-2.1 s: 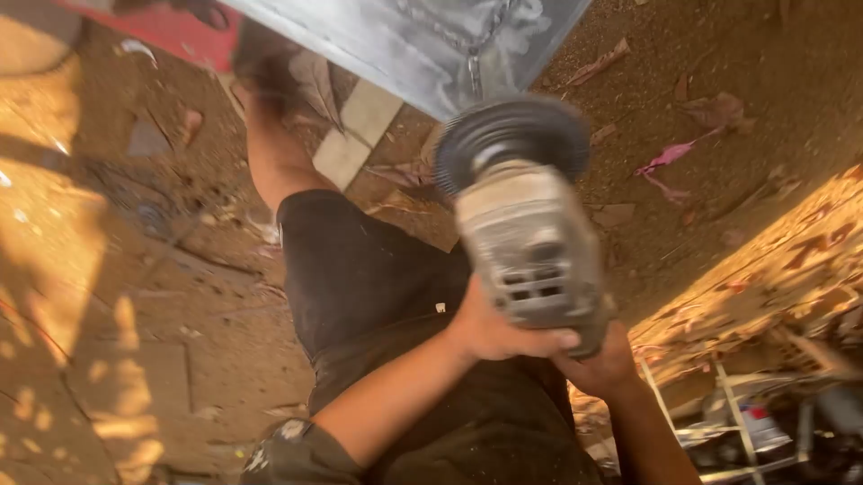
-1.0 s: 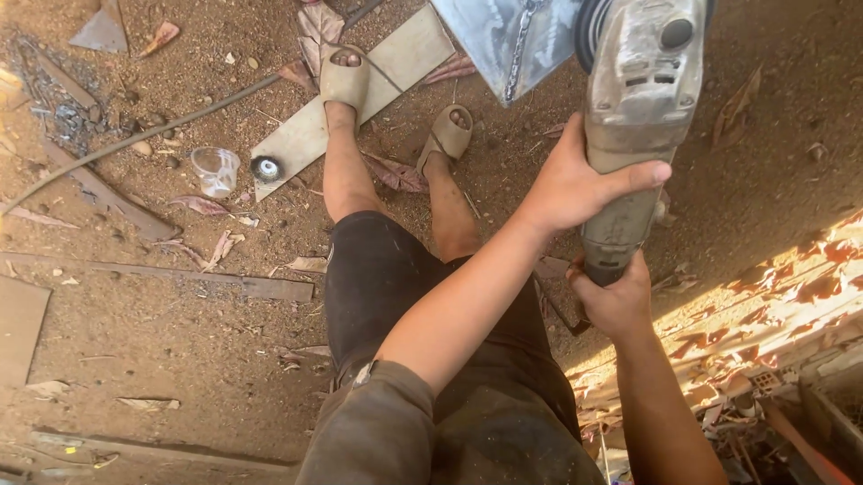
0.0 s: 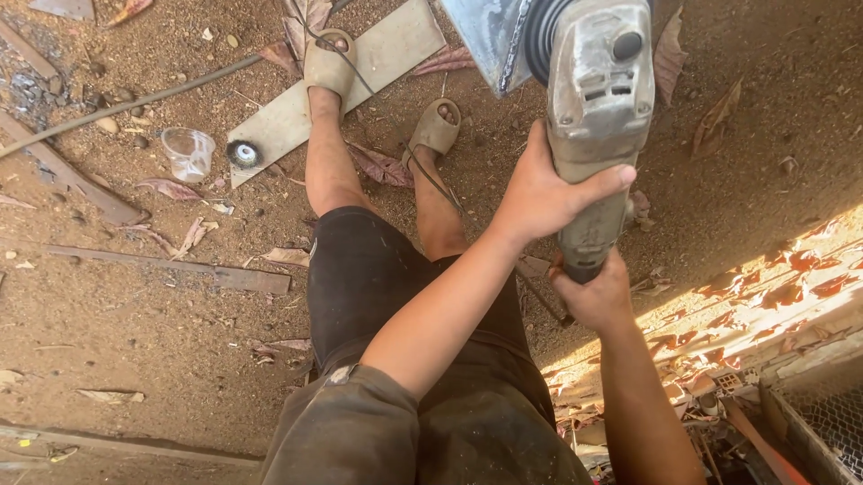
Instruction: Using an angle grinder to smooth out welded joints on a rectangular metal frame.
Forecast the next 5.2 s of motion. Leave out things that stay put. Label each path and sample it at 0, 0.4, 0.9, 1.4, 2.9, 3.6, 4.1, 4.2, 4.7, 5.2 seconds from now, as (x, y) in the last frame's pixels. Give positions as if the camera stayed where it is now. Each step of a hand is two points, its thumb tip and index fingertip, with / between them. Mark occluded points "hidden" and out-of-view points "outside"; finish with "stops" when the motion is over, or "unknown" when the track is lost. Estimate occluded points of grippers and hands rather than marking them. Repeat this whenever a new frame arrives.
grey corded angle grinder: (599, 132) (621, 124) (618, 110) (600, 146) (573, 176) (596, 130) (601, 121) (592, 132) (575, 157) (568, 163)
left hand: (636, 177)/(575, 125) (654, 174)/(588, 123) (646, 155)/(588, 106) (629, 198)/(569, 142) (604, 225)/(552, 172) (626, 173)/(567, 116) (633, 163)/(572, 116) (623, 175)/(566, 124) (609, 204)/(557, 150) (602, 211)/(549, 150)
right hand: (560, 279)/(574, 256) (552, 271)/(565, 256) (553, 262)/(564, 249) (540, 281)/(553, 270) (521, 306)/(536, 290) (546, 274)/(559, 258) (542, 275)/(562, 253) (537, 282)/(546, 268) (530, 299)/(546, 279) (518, 297)/(535, 284)

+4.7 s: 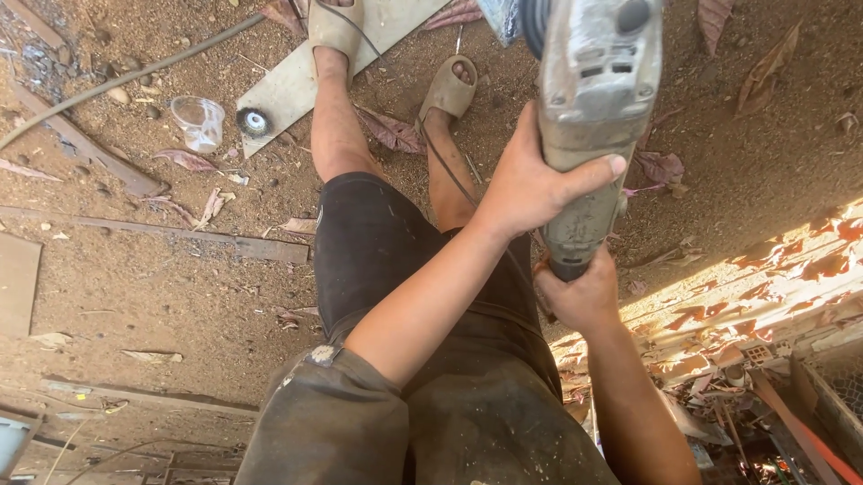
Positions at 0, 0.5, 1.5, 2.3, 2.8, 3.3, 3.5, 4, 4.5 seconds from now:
grey corded angle grinder: (592, 119) (583, 126) (388, 32) (369, 28) (397, 63) (399, 45) outside outside outside
left hand: (625, 173)/(570, 111) (617, 182)/(561, 111) (460, 106)/(394, 16) (455, 87)/(377, 8) (478, 124)/(407, 67) (477, 99)/(408, 39) (465, 33)/outside outside (382, 28)/outside
right hand: (540, 274)/(557, 253) (527, 271)/(546, 258) (343, 223)/(362, 200) (369, 221)/(387, 195) (398, 237)/(413, 205) (405, 228)/(418, 199) (379, 214)/(386, 169) (327, 185)/(368, 106) (323, 196)/(355, 142)

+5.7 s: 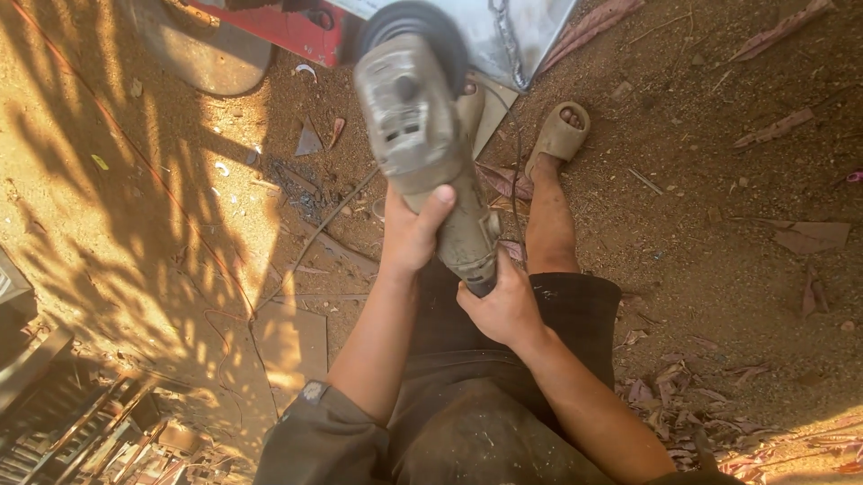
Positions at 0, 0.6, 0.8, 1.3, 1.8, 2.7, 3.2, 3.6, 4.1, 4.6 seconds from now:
grey corded angle grinder: (423, 154) (470, 156) (466, 153) (476, 144) (476, 131) (458, 120) (461, 176) (474, 174) (468, 158) (477, 141)
left hand: (463, 190)/(434, 153) (514, 193)/(466, 157) (516, 184)/(464, 155) (527, 173)/(464, 139) (528, 159)/(468, 131) (505, 148)/(448, 116) (511, 210)/(462, 172) (519, 214)/(473, 178) (520, 189)/(472, 155) (532, 163)/(483, 139)
right hand: (467, 286)/(482, 249) (515, 299)/(526, 270) (522, 295)/(533, 262) (519, 288)/(527, 261) (505, 283)/(513, 248) (502, 281)/(508, 244) (518, 298)/(524, 270) (521, 304)/(529, 268) (523, 288)/(531, 246) (532, 281)/(542, 249)

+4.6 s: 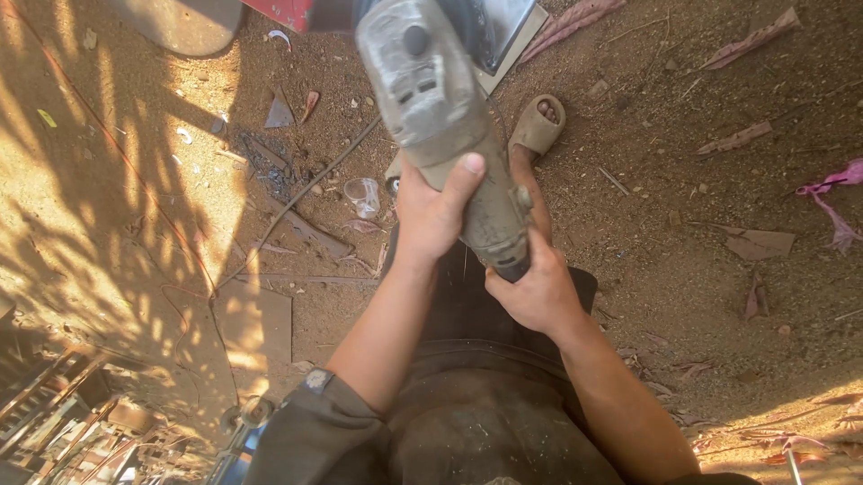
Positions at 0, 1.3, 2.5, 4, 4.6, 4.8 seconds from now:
grey corded angle grinder: (442, 124) (602, 90) (578, 70) (575, 131) (556, 134) (452, 137)
left hand: (492, 150)/(448, 122) (482, 158)/(554, 93) (474, 132)/(536, 81) (494, 192)/(531, 139) (486, 187)/(503, 138) (469, 173)/(436, 123)
right hand: (490, 272)/(502, 240) (588, 273)/(613, 249) (560, 257)/(575, 242) (561, 284)/(572, 277) (545, 284)/(563, 271) (489, 282)/(508, 260)

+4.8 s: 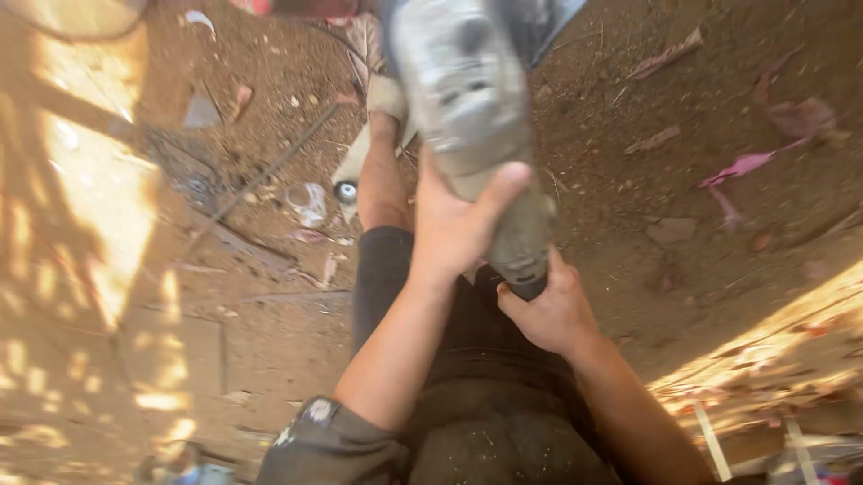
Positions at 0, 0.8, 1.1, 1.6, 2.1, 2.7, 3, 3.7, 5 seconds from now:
grey corded angle grinder: (477, 137) (464, 141) (469, 135) (475, 112) (469, 87) (466, 84) (463, 97) (462, 137) (645, 131)
left hand: (538, 176)/(472, 121) (539, 181)/(474, 138) (546, 171)/(471, 126) (542, 148)/(461, 102) (547, 126)/(459, 85) (547, 121)/(461, 80) (537, 128)/(460, 87) (540, 172)/(470, 131) (640, 196)/(603, 130)
right hand: (506, 288)/(523, 264) (521, 298)/(525, 259) (510, 297)/(518, 258) (493, 283)/(503, 234) (488, 269)/(496, 234) (487, 270)/(495, 244) (497, 274)/(505, 237) (507, 293)/(515, 256) (617, 278)/(643, 247)

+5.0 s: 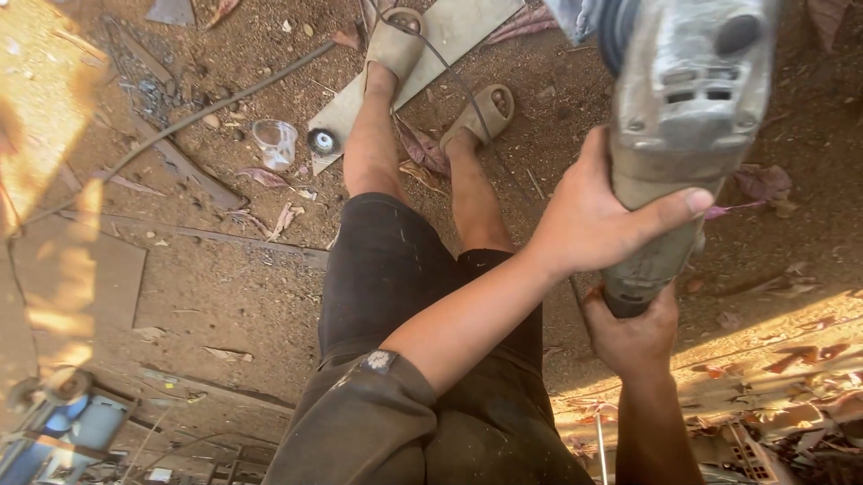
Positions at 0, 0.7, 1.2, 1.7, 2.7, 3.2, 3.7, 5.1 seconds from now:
grey corded angle grinder: (680, 143) (678, 147) (665, 155) (680, 132) (686, 124) (693, 105) (697, 103) (771, 24)
left hand: (695, 204)/(642, 129) (673, 202)/(631, 138) (664, 211)/(626, 147) (683, 183)/(639, 124) (683, 176)/(648, 104) (693, 153)/(658, 86) (693, 144)/(652, 80) outside/(747, 4)
right hand: (595, 290)/(629, 265) (588, 304)/(618, 288) (574, 310)/(595, 301) (588, 295)/(617, 278) (592, 296)/(622, 277) (599, 287)/(623, 278) (604, 285)/(625, 272) (574, 235)/(605, 228)

